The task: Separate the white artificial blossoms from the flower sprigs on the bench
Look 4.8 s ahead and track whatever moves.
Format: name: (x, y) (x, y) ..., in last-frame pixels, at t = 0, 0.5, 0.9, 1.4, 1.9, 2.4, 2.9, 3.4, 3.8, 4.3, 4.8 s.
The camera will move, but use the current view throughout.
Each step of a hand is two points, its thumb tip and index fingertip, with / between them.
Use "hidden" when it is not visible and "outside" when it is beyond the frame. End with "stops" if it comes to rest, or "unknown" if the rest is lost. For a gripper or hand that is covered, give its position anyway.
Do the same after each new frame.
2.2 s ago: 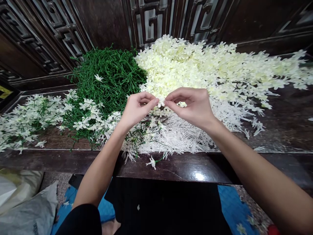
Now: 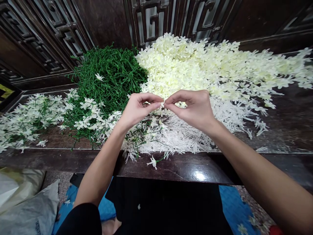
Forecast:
thin green flower sprig: (147, 103) (156, 101) (157, 98) (157, 99) (159, 102) (160, 104) stops
left hand: (164, 106)/(165, 103) (164, 105)/(161, 95) (164, 104)/(161, 97) (161, 99)/(160, 97) (162, 101)/(162, 104) (162, 102)/(163, 105) (163, 102)/(162, 106) (163, 102)/(163, 106) (163, 102)/(163, 107) (163, 101)/(163, 106) (161, 102)/(162, 109)
right hand: (164, 105)/(163, 109) (158, 110)/(161, 105) (164, 104)/(162, 104) (166, 102)/(166, 102) (164, 104)/(163, 103) (166, 104)/(164, 106) (168, 104)/(165, 106) (171, 104)/(165, 107) (172, 103)/(165, 106) (170, 102)/(163, 105) (172, 103)/(162, 106)

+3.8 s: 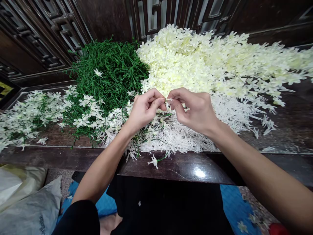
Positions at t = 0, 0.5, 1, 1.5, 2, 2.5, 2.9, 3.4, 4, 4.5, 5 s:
thin green flower sprig: (163, 101) (163, 100) (163, 101) (156, 93) (151, 91) (153, 90) (151, 96) (153, 102) (150, 99) stops
small white artificial blossom: (168, 102) (168, 101) (168, 102) (165, 91) (159, 82) (163, 83) hidden hidden hidden hidden hidden
left hand: (165, 100)/(164, 105) (165, 98)/(164, 103) (163, 99)/(164, 106) (159, 90)/(160, 94) (156, 93)/(149, 88) (155, 94)/(145, 88) (163, 98)/(164, 94) (168, 102)/(166, 101) (164, 98)/(162, 97) (162, 99)/(162, 95) (164, 99)/(164, 95)
right hand: (174, 100)/(167, 103) (173, 100)/(165, 102) (175, 100)/(164, 104) (169, 96)/(167, 91) (160, 117)/(161, 121) (160, 119)/(161, 123) (169, 104)/(162, 106) (165, 101)/(168, 97) (172, 109)/(161, 110) (171, 96)/(176, 91) (167, 97)/(174, 96)

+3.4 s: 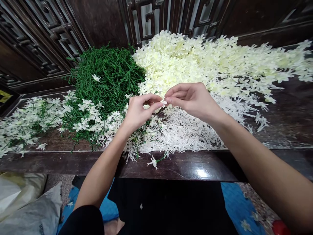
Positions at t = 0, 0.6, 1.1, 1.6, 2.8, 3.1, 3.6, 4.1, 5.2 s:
small white artificial blossom: (164, 103) (160, 99) (160, 98) (160, 99) (161, 100) (160, 101) (161, 100) stops
left hand: (164, 104)/(163, 102) (161, 100)/(158, 99) stops
right hand: (162, 103)/(164, 99) (169, 110)/(159, 112) (167, 98)/(171, 93) (163, 99)/(169, 98) (163, 103)/(165, 106) (164, 102)/(164, 106) (165, 101)/(163, 101) (164, 99)/(166, 99) (158, 104)/(159, 102)

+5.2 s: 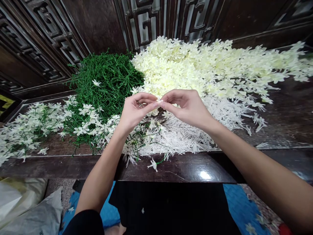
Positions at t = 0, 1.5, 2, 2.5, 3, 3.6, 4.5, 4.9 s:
thin green flower sprig: (148, 103) (156, 105) (157, 105) (157, 103) (156, 105) stops
small white artificial blossom: (160, 102) (164, 100) (165, 103) (165, 105) (164, 106) stops
left hand: (163, 105)/(158, 101) (160, 107)/(156, 108) (157, 106)/(161, 109) (156, 105)/(161, 108) (156, 105)/(160, 110) (154, 107)/(159, 111) (157, 105)/(160, 109) (157, 107)/(162, 110)
right hand: (156, 107)/(158, 105) (159, 103)/(162, 102) (162, 105)/(161, 106) (164, 105)/(161, 107) (165, 107)/(161, 110) (165, 109)/(162, 112) (160, 110)/(162, 110) (157, 111)/(164, 114)

